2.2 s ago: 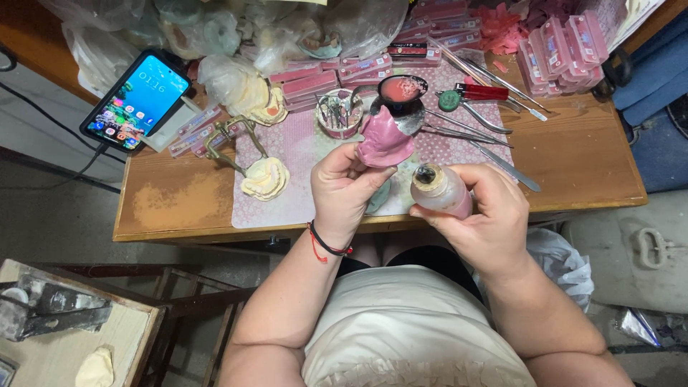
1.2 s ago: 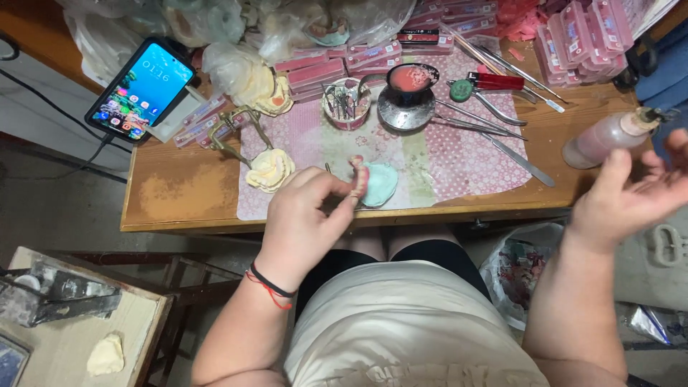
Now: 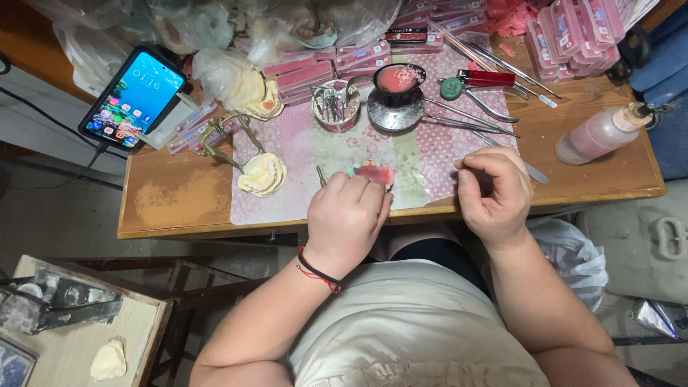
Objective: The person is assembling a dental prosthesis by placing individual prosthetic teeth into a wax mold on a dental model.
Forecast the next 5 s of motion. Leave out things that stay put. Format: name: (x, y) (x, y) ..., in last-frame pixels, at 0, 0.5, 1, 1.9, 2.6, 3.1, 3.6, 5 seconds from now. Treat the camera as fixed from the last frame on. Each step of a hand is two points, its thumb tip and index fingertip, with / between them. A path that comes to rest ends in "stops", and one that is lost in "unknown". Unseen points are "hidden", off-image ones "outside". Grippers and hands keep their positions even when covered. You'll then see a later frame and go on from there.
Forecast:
pink wax denture with teeth: (373, 174) (375, 183) (371, 184) (377, 201) (394, 265) (393, 255) (392, 254) (382, 197)
blue dental model on brass articulator: (365, 175) (362, 194) (357, 195) (366, 198) (371, 251) (371, 246) (375, 245) (354, 203)
left hand: (385, 194)/(376, 190) (375, 177)/(372, 157) (371, 177)/(371, 163) (385, 196)/(380, 171) (370, 270)/(396, 217) (379, 259)/(397, 211) (383, 260)/(397, 212) (383, 199)/(374, 175)
right hand: (462, 166)/(466, 160) (403, 185)/(400, 171) (385, 190)/(386, 167) (395, 220)/(414, 177) (413, 247)/(405, 211) (414, 245)/(404, 214) (408, 252)/(401, 218) (416, 195)/(413, 159)

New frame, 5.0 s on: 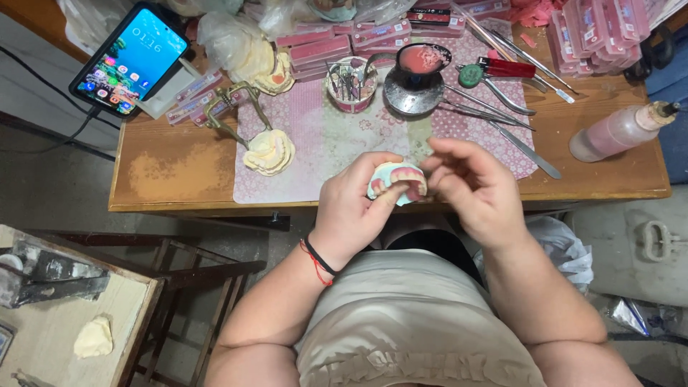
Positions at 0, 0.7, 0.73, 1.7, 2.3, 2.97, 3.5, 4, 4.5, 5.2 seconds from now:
pink wax denture with teeth: (402, 181) (396, 197) (396, 196) (392, 157) (388, 173) (390, 178) (387, 178) (324, 157) (200, 157) (293, 132)
blue dental model on brass articulator: (389, 181) (393, 189) (393, 188) (387, 148) (386, 159) (388, 164) (385, 164) (323, 145) (230, 160) (314, 143)
left hand: (403, 183)/(395, 157) (397, 194)/(396, 172) (398, 194)/(396, 172) (386, 151)/(382, 128) (390, 165)/(389, 127) (384, 166)/(381, 136) (379, 162)/(378, 137) (339, 147)/(322, 125) (260, 180)/(253, 131) (295, 136)/(324, 140)
right hand: (437, 180)/(434, 143) (407, 192)/(407, 181) (408, 193)/(407, 179) (423, 169)/(438, 123) (401, 162)/(407, 143) (391, 161)/(390, 152) (387, 161)/(388, 155) (383, 170)/(392, 147) (389, 164)/(391, 143) (390, 161)/(390, 152)

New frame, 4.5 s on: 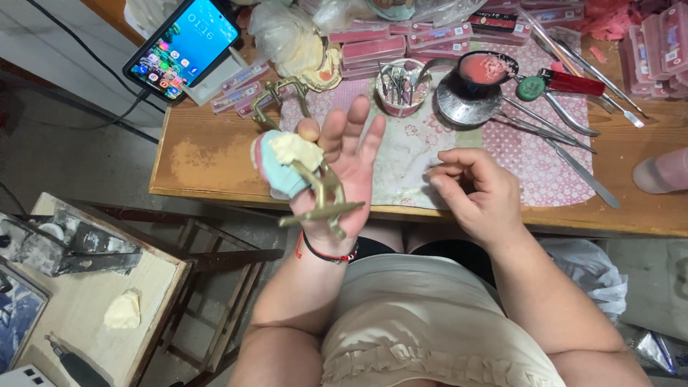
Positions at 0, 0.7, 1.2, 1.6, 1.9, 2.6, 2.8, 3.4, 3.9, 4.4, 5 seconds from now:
pink wax denture with teeth: (258, 159) (352, 140) (412, 146) (413, 142) (414, 140) (419, 136) stops
blue dental model on brass articulator: (285, 163) (370, 152) (410, 165) (413, 164) (415, 162) (412, 155) stops
plastic alcohol torch bottle: (665, 172) (665, 172) (665, 172) outside outside outside stops
left hand: (314, 187)/(311, 136) (353, 145)/(380, 151) (410, 148)/(396, 146) (411, 148)/(394, 130) (414, 154)/(385, 121) (417, 160)/(394, 120) (416, 162)/(396, 123) (414, 162)/(399, 130) (412, 164)/(401, 135) (412, 164)/(406, 140) (411, 164)/(403, 142)
right hand: (437, 178)/(443, 157) (440, 175)/(440, 165) (546, 178)/(553, 177) (648, 168)/outside (681, 166)/outside (635, 93)/(659, 68) (663, 64)/outside (682, 51)/outside (612, 80)/(632, 76) outside outside

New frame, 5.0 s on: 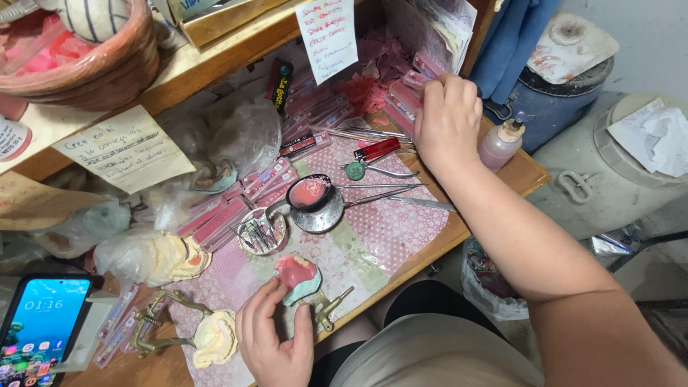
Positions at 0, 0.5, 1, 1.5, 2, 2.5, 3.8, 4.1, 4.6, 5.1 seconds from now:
pink plastic tooth case: hidden hidden hidden hidden hidden hidden hidden hidden (432, 104) (394, 152)
pink plastic tooth case: hidden hidden hidden hidden (418, 95) (401, 92) (410, 98) stops
right hand: (426, 109)/(432, 92) (444, 105)/(441, 89) (401, 128)/(403, 130) (412, 122)/(399, 114) (442, 111)/(438, 94) (413, 112)/(415, 108) (436, 119)/(441, 105) (434, 119)/(442, 111) (438, 115)/(439, 97) (418, 159)/(413, 146)

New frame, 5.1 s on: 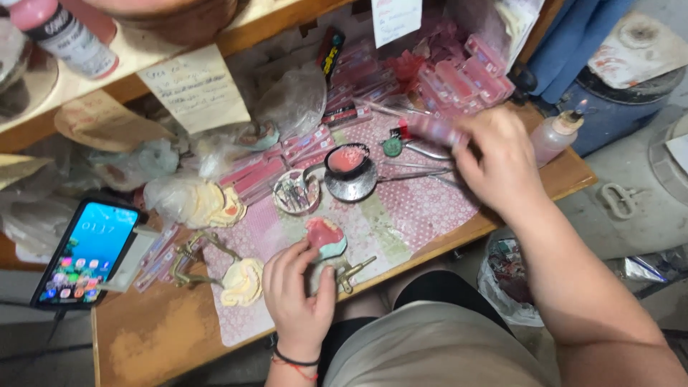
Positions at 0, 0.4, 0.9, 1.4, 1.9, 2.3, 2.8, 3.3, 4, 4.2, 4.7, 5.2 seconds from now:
pink plastic tooth case: (435, 131) (433, 222) (431, 224) (427, 225) (425, 226) (427, 225) (422, 224) (431, 224) (426, 227) (425, 228) (482, 66) hidden
left hand: (326, 266)/(316, 252) (425, 236)/(414, 211) (428, 232)/(416, 220) (428, 231)/(417, 199) (429, 233)/(416, 199) (429, 233)/(416, 201) (428, 233)/(408, 202) (423, 237)/(413, 221) (424, 243)/(423, 228) (431, 250)/(424, 231) (401, 315)/(407, 298) (322, 315)/(327, 299)
right hand: (459, 141)/(456, 127) (450, 223)/(440, 206) (443, 218)/(437, 210) (431, 218)/(433, 215) (434, 220)/(441, 221) (434, 219)/(433, 216) (434, 214)/(437, 208) (453, 195)/(453, 191) (449, 231)/(444, 228) (447, 228)/(442, 226) (487, 87)/(487, 83) (446, 91)/(447, 86)

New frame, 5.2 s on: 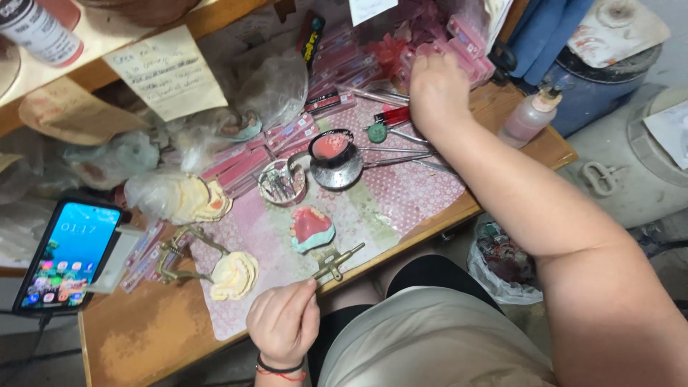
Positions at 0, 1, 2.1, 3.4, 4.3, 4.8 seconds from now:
right hand: (425, 75)/(425, 69) (417, 88)/(416, 82) (435, 61)/(418, 52) (328, 143)/(335, 143) (351, 95)/(339, 99) (392, 104)/(373, 110)

